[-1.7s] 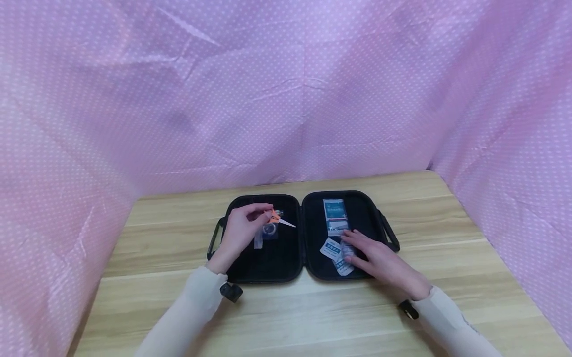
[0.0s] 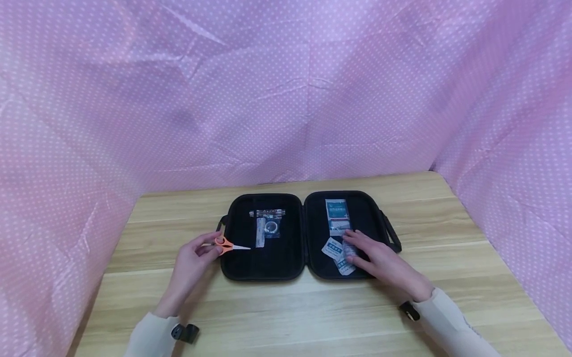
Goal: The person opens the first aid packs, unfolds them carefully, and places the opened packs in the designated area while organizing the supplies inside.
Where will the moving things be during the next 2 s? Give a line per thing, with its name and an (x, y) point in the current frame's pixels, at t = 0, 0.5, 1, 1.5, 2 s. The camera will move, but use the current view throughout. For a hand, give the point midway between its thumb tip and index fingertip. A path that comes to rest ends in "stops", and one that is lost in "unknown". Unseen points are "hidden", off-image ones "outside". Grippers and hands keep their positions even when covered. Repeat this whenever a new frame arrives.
small orange-handled scissors: (230, 246) (240, 253) (247, 260) (256, 262) hidden
left hand: (217, 243) (228, 250) (235, 254) (243, 258) unknown

